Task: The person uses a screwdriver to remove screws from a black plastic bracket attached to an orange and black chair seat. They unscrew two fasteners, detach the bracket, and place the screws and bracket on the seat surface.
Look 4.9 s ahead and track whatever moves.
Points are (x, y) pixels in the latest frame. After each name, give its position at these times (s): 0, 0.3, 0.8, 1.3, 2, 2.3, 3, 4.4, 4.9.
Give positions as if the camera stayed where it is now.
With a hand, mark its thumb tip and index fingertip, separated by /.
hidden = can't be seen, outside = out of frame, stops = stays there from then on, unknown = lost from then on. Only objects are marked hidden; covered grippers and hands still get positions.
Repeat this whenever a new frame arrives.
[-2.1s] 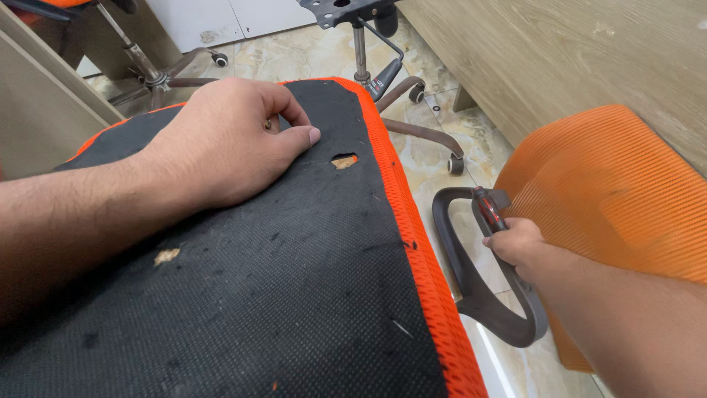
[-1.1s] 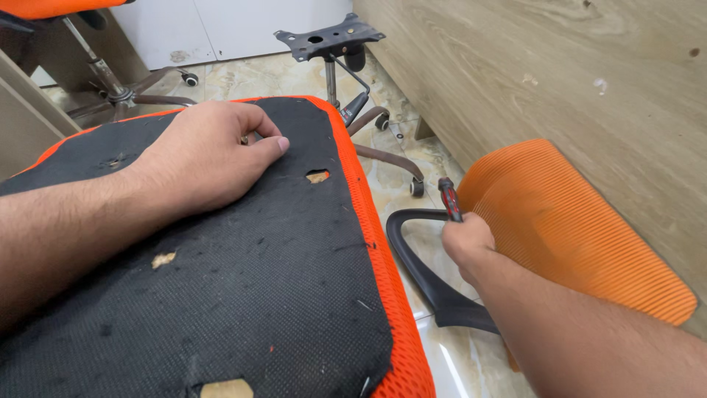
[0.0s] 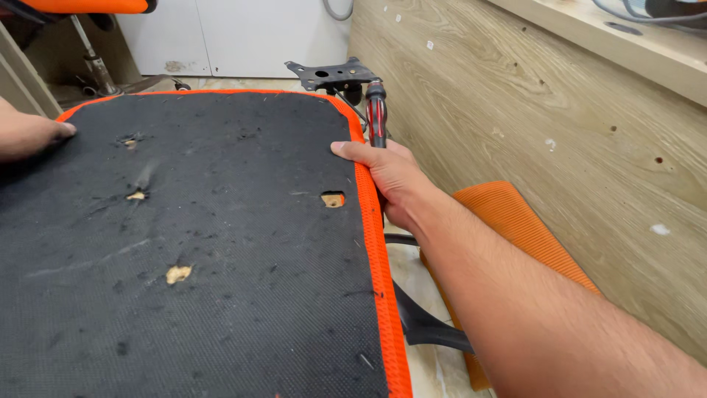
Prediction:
orange and black chair seat: (188, 243) (199, 248) (203, 249) (198, 253) (196, 255) (199, 255) (205, 268) (194, 291) (215, 288)
red and black screwdriver: (378, 127) (377, 128) (389, 130) (302, 83) (309, 111) (353, 103) (394, 136) (258, 124) (285, 116)
black plastic armrest bracket: hidden hidden outside outside outside (7, 194) (54, 176) (176, 161) (167, 165)
left hand: (68, 125)/(69, 141) (86, 150)/(89, 173) (65, 129)/(63, 149) (65, 145)/(28, 162) (36, 160)/(47, 178) (71, 138)/(69, 160) (133, 121)/(101, 134) (184, 174)/(148, 163) (181, 178)/(157, 166)
right hand: (337, 146)/(341, 148) (340, 151)/(344, 150) (367, 157)/(374, 166) (294, 107)/(310, 116) (303, 133)/(317, 143) (343, 124)/(354, 130) (384, 153)/(418, 166) (253, 151)/(282, 159) (277, 137)/(306, 145)

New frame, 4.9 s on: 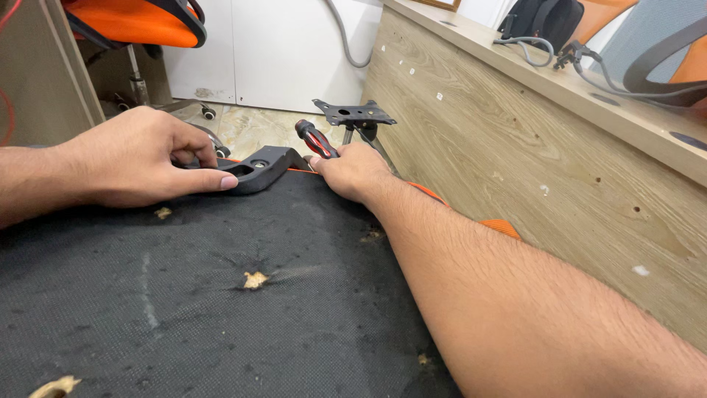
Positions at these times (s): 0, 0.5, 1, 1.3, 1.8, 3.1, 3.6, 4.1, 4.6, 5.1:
orange and black chair seat: (237, 293) (253, 291) (255, 295) (254, 286) (251, 278) (254, 288) (252, 283) (254, 276) (256, 279) (260, 281)
red and black screwdriver: (320, 145) (350, 91) (334, 67) (314, 58) (273, 46) (281, 70) (269, 72) (268, 130) (273, 88) (288, 54)
black plastic armrest bracket: (215, 174) (219, 166) (104, 156) (105, 152) (107, 152) (125, 165) (123, 162) (129, 156) stops
left hand: (233, 186)/(207, 173) (226, 131)/(227, 141) (233, 137)/(245, 139) (244, 146)/(250, 141) (254, 138)/(257, 129) (269, 149)/(260, 154) (265, 150)/(259, 152) (265, 153)/(259, 150) (263, 154)/(259, 151) (259, 152)/(248, 158)
right hand: (312, 162)/(333, 172) (332, 97)/(336, 131) (311, 51)/(305, 89) (283, 52)/(284, 80) (244, 53)/(256, 95) outside/(275, 38) outside/(264, 20) outside/(271, 27) outside/(279, 21) (261, 64)/(267, 87)

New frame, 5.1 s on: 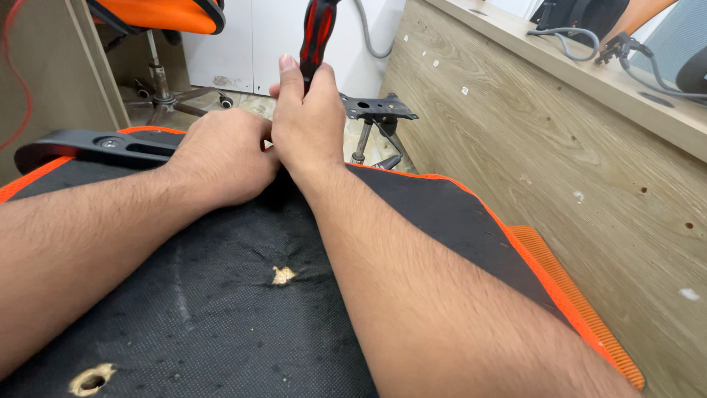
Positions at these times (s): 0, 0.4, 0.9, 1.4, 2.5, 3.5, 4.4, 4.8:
red and black screwdriver: (313, 50) (287, 59) (292, 64) (289, 64) (293, 62) (288, 59) (289, 57) (279, 58)
black plastic armrest bracket: (149, 150) (146, 151) (144, 150) (141, 151) (138, 149) (135, 146) stops
left hand: (279, 150)/(267, 155) (280, 146)/(268, 152) (276, 147)/(271, 149) (276, 149)/(275, 145) (276, 148)/(277, 144) (268, 144)/(271, 139) stops
right hand: (285, 60)/(289, 83) (274, 112)/(292, 115) (277, 117)/(286, 121) (279, 114)/(291, 110) (284, 111)/(278, 102) (274, 112)/(282, 111) stops

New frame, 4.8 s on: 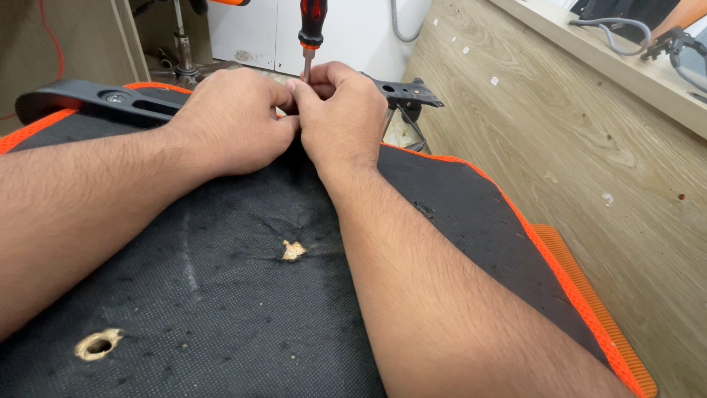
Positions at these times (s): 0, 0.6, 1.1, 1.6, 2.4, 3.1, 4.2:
red and black screwdriver: (312, 27) (323, 26) (312, 21) (333, 26) (321, 25) (309, 31) (321, 26)

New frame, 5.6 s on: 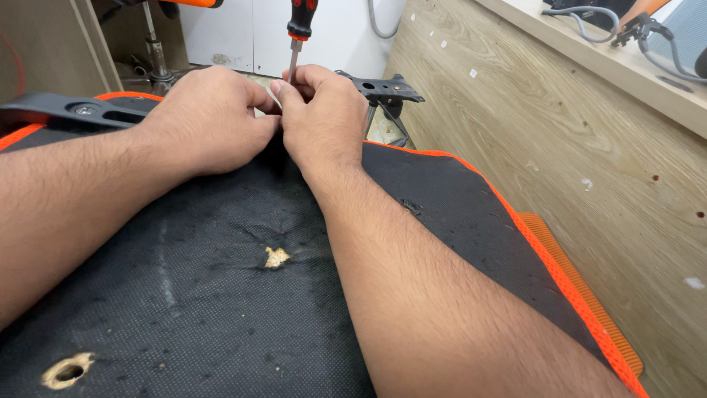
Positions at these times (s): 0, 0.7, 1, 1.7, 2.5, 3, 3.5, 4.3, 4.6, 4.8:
red and black screwdriver: (300, 22) (308, 25) (313, 26) (303, 21) (293, 23) (295, 23) (295, 26) (313, 36) (330, 37) (342, 35)
black plastic armrest bracket: (122, 117) (127, 120) (127, 120) (129, 117) (125, 118) (128, 117) (129, 117) (249, 147) (121, 109) (134, 115)
left hand: (269, 121)/(273, 116) (273, 123)/(279, 116) (267, 127)/(279, 117) (264, 127)/(282, 115) (274, 124)/(277, 117) (274, 126)/(277, 116) (275, 126)/(278, 114) (277, 118)/(281, 115) (285, 121)/(286, 111) (293, 124)/(283, 114)
right hand: (280, 85)/(288, 81) (288, 86)/(291, 88) (291, 89)/(292, 85) (285, 82)/(290, 62) (282, 85)/(290, 83) (283, 84)/(289, 83) (284, 82)/(290, 83) (289, 76)/(295, 87) (300, 71)/(304, 82) (314, 60)/(316, 65)

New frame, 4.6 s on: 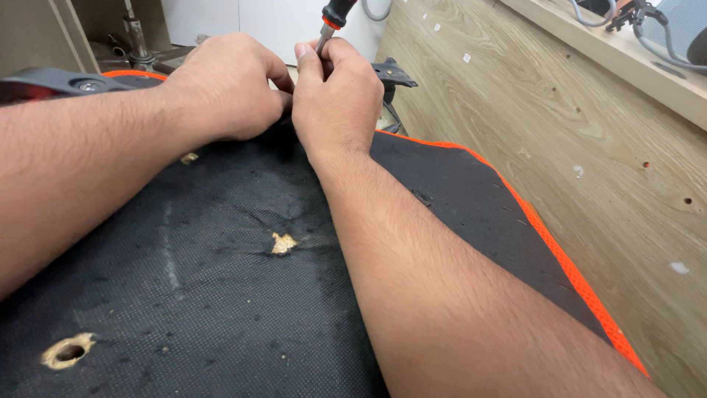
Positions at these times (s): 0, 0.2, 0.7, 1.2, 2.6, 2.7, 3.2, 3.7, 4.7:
red and black screwdriver: (335, 14) (348, 12) (370, 20) (368, 20) (366, 18) (364, 18) (366, 17) (340, 15) (322, 12)
black plastic armrest bracket: (116, 86) (130, 93) (118, 87) (123, 89) (116, 79) (120, 84) stops
right hand: (304, 49)/(307, 62) (319, 38)/(320, 44) (326, 47)/(326, 59) (327, 43)/(325, 56) (324, 44)/(326, 56) (323, 43)/(325, 53) (329, 41)/(328, 48) (310, 43)/(312, 50) (303, 45)/(313, 58)

